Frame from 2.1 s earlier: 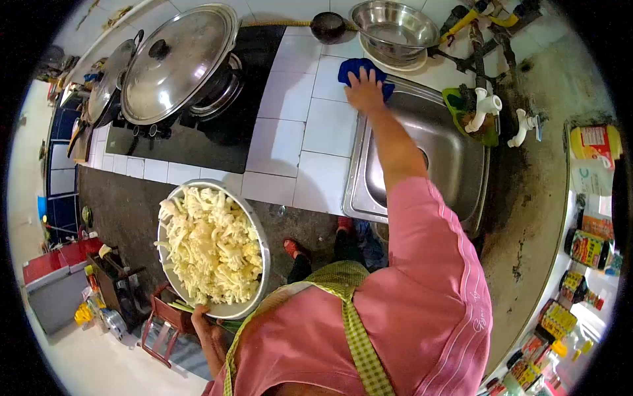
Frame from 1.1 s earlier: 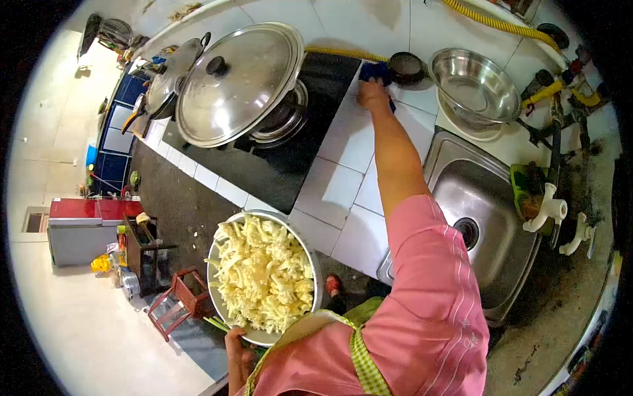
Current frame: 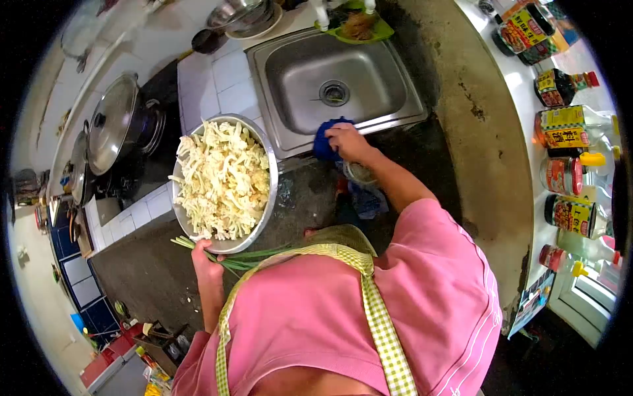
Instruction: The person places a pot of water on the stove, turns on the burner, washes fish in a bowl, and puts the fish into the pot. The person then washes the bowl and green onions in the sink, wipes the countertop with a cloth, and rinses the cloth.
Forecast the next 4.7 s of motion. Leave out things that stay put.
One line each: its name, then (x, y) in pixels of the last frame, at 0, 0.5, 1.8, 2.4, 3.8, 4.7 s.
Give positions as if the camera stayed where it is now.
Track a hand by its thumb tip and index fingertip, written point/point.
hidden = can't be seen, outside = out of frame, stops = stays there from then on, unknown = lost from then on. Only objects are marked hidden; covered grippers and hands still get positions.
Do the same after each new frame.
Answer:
blue cloth: (329, 139) (372, 185) (419, 115) (374, 134) (343, 186) (351, 198)
bunch of green onions: (237, 259) (256, 250) (280, 241) (215, 176) stops
left hand: (207, 240)/(207, 236) (212, 237)/(210, 238) (295, 252)/(290, 252) (274, 148)/(248, 118) (348, 178)/(340, 168) (361, 168)/(365, 167)
right hand: (339, 146)/(336, 146) (379, 187)/(370, 183) (424, 121)/(419, 120) (373, 121)/(368, 124) (392, 94)/(385, 84) (403, 104)/(391, 100)

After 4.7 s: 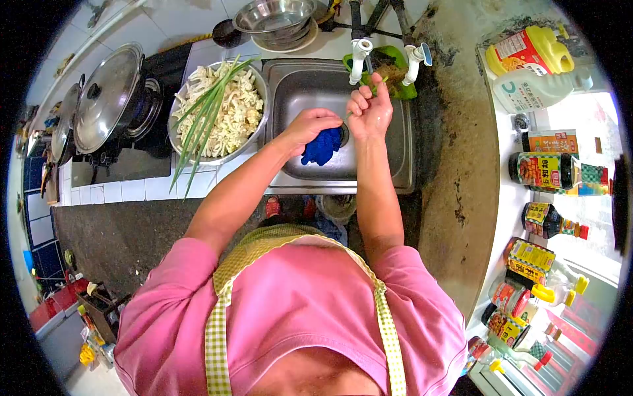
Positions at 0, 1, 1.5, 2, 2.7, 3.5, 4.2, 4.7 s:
blue cloth: (321, 147) (308, 171) (325, 116) (354, 131) (343, 111) (315, 122) (334, 119) (344, 122)
left hand: (337, 123)/(340, 123) (317, 151)/(311, 145) (325, 109)/(317, 91) (327, 82)/(342, 94) (331, 78)/(326, 82) (304, 125)/(304, 128) (320, 100)/(329, 105) (332, 103)/(333, 98)
right hand: (384, 82)/(376, 77) (304, 85)/(301, 88) (334, 108)/(333, 107) (330, 96)/(332, 96) (368, 111)/(373, 104) (308, 133)/(312, 130) (328, 110)/(328, 110) (382, 108)/(380, 107)

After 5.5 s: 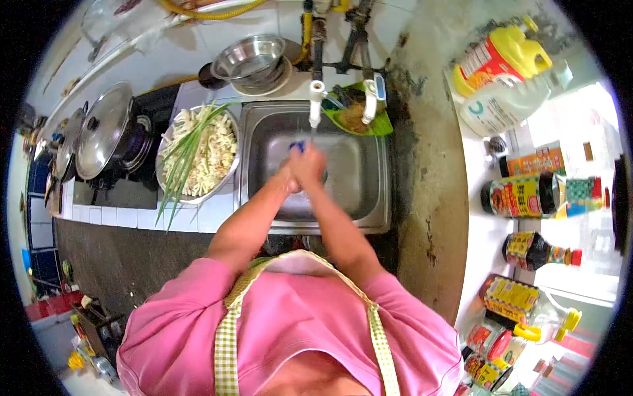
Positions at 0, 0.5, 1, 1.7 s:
blue cloth: (298, 148) (312, 173) (301, 152) (308, 153)
left hand: (306, 147)/(314, 154) (312, 153)/(318, 157) (292, 137)/(301, 142) (297, 143)/(307, 144)
right hand: (295, 151)/(303, 152) (316, 137)/(318, 146) (317, 125)/(320, 127) (321, 144)/(325, 136)

